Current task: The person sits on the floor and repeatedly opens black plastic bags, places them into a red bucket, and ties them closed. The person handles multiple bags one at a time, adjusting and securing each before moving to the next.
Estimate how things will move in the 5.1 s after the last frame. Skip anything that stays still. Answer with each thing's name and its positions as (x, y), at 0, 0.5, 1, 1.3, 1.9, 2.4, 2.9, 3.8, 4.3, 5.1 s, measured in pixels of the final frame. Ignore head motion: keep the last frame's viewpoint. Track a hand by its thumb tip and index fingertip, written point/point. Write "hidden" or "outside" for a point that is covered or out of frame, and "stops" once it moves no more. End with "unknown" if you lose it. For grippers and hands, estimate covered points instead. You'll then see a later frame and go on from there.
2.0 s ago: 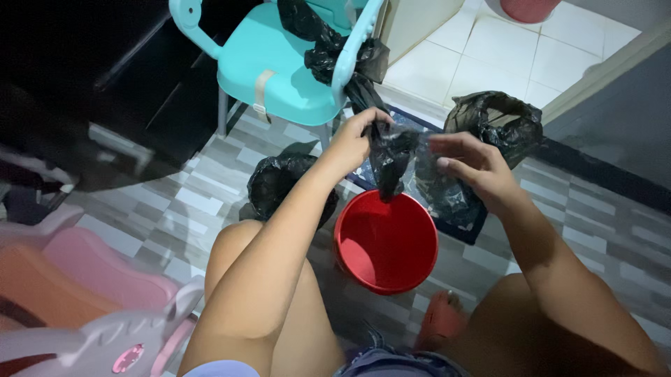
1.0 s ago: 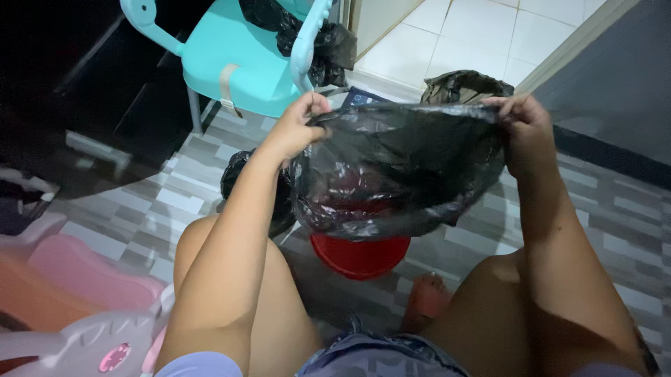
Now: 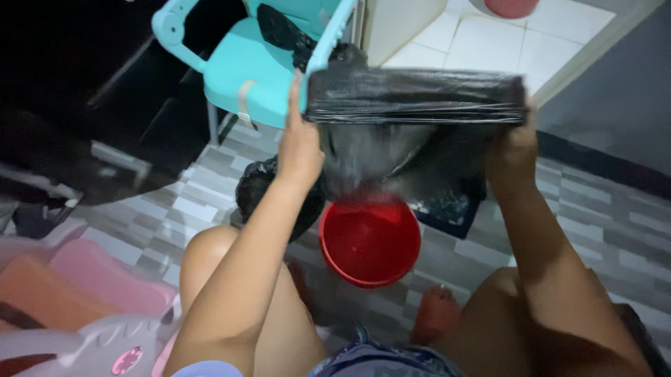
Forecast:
black plastic bag: (409, 131) (393, 162) (390, 134) (381, 139) (379, 138) (377, 141) (356, 161) (371, 227) (356, 218) (373, 206)
left hand: (309, 148)/(317, 133) (327, 158)/(321, 148) (390, 160)/(386, 146) (369, 144)/(369, 135) (378, 144)/(376, 129) (371, 157)/(372, 146) (345, 134)/(348, 121) (361, 182)/(377, 154) (339, 195)/(353, 164) (327, 178)/(326, 160)
right hand: (490, 122)/(492, 110) (476, 160)/(469, 153) (420, 185)/(409, 177) (542, 189)/(535, 191) (509, 228)/(511, 229) (470, 166)/(492, 100) (398, 203)/(394, 191) (370, 233)/(361, 232) (392, 189)/(377, 181) (423, 190)/(418, 177)

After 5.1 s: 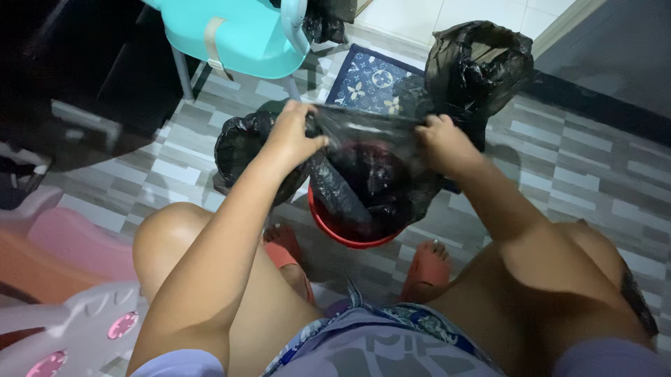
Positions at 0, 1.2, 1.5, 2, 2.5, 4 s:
black plastic bag: (369, 168) (368, 159) (367, 183) (363, 186) (366, 188) (361, 197)
left hand: (319, 138)/(316, 117) (301, 157)/(306, 141) (305, 175)/(312, 161) (308, 184)/(308, 185) (294, 203)/(296, 192) (302, 229)/(309, 233)
right hand: (423, 149)/(418, 135) (423, 151)/(422, 129) (417, 170)/(408, 161) (413, 180)/(405, 159) (429, 180)/(421, 172) (419, 250)/(404, 249)

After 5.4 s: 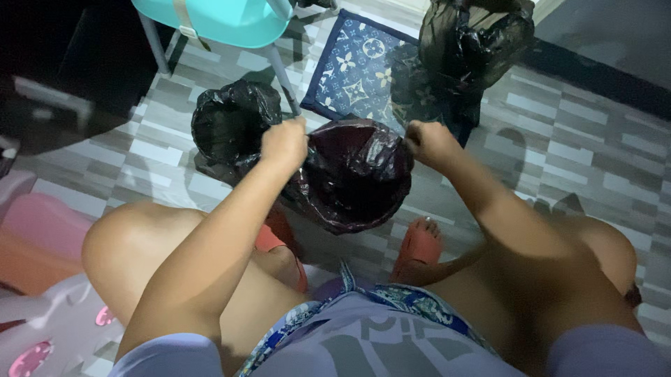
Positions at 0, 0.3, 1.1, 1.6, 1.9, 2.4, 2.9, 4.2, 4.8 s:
black plastic bag: (354, 174) (353, 172) (362, 182) (368, 184) (365, 184) (358, 181) (362, 178) (370, 83) (379, 74)
red bucket: (356, 176) (356, 176) (358, 171) (357, 161) (359, 161) (354, 177) (364, 177) (376, 73) (380, 65)
left hand: (304, 136)/(299, 129) (287, 130)/(287, 117) (321, 178)/(345, 131) (318, 204)/(339, 130) (318, 202)/(336, 129) (335, 166)/(338, 110) (321, 177)/(308, 134) (328, 115)/(327, 108) (336, 113)/(326, 94)
right hand: (405, 142)/(409, 135) (415, 128)/(424, 123) (350, 189)/(338, 166) (345, 202)/(344, 196) (347, 206)/(348, 200) (377, 151)/(368, 118) (403, 156)/(408, 142) (543, 78)/(534, 74) (494, 135)/(480, 141)

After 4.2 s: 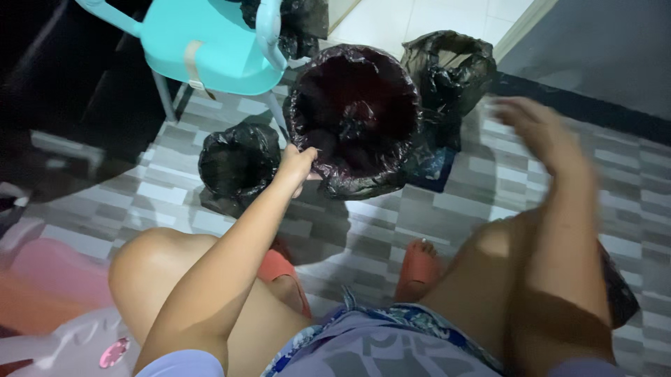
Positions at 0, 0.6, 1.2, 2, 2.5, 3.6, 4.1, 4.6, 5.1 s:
black plastic bag: (353, 118) (358, 111) (355, 114) (379, 124) (367, 136) (325, 161) (310, 160) (302, 162) (285, 165)
red bucket: (353, 115) (359, 107) (358, 109) (384, 121) (372, 131) (327, 156) (311, 156) (303, 157) (285, 161)
left hand: (317, 149)/(316, 143) (323, 147)/(313, 130) (323, 150)/(312, 133) (338, 151)/(326, 131) (329, 160)/(318, 140) (296, 181)/(283, 175) (281, 181)/(265, 175) (266, 185)/(251, 175) (253, 183)/(233, 171)
right hand: (502, 109)/(496, 104) (468, 159)/(457, 164) (434, 119)/(419, 113) (363, 156)/(368, 149) (431, 106)/(433, 91) (368, 159)/(368, 144) (355, 158)/(355, 147) (344, 160)/(344, 148) (328, 170)/(332, 152)

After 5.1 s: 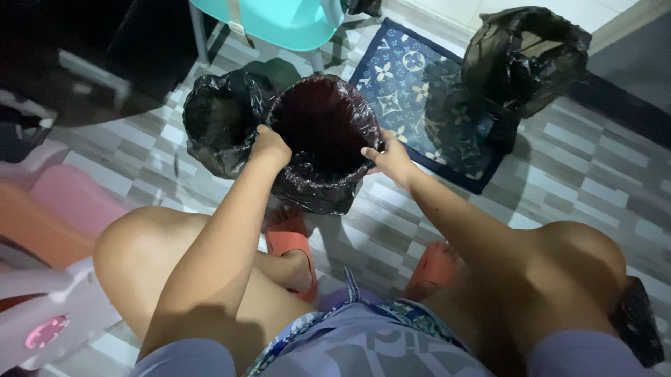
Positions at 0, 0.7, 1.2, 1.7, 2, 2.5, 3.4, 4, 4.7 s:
pale bin lined with black bag: (524, 60) (524, 60) (524, 60) (533, 69) (532, 61) (520, 62) (457, 114) (402, 191) (390, 191)
left hand: (281, 150)/(262, 133) (274, 136)/(253, 106) (447, 106)/(434, 65) (496, 84)/(475, 70) (512, 76)/(485, 68) (499, 81)/(485, 69) (422, 130)/(417, 115) (367, 180)/(373, 164) (359, 179)/(365, 163)
right hand: (364, 150)/(371, 130) (354, 146)/(366, 123) (506, 96)/(520, 77) (572, 89)/(578, 86) (555, 84)/(557, 89) (526, 97)/(546, 96) (473, 148)/(495, 139) (437, 181)/(445, 163) (433, 200)/(427, 179)

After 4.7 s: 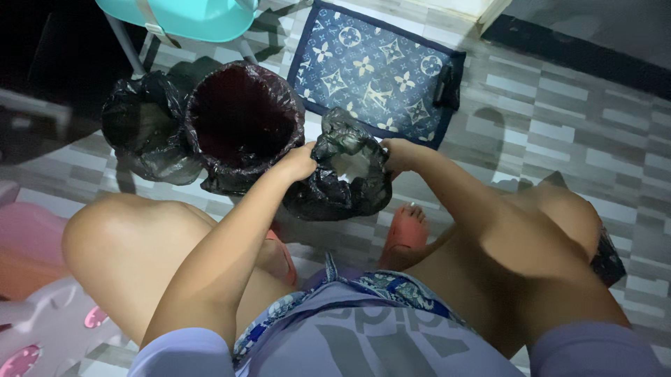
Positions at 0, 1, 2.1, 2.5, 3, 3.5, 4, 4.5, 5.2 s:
pale bin lined with black bag: (344, 170) (351, 173) (366, 97) (363, 104) (363, 111) (360, 118) (363, 104) (372, 103) (366, 94)
left hand: (312, 163)/(317, 146) (323, 186)/(317, 177) (332, 107)/(325, 87) (338, 117)/(311, 86) (318, 100)/(317, 62) (318, 90)/(318, 104) (329, 91)/(322, 84) (334, 75)/(325, 82) (337, 44)/(331, 17)
right hand: (386, 171)/(379, 153) (380, 158)/(383, 143) (399, 108)/(402, 90) (408, 108)/(411, 96) (410, 93)/(409, 93) (398, 99)/(390, 110) (406, 72)/(408, 68) (418, 70)/(429, 64) (420, 64)/(422, 62)

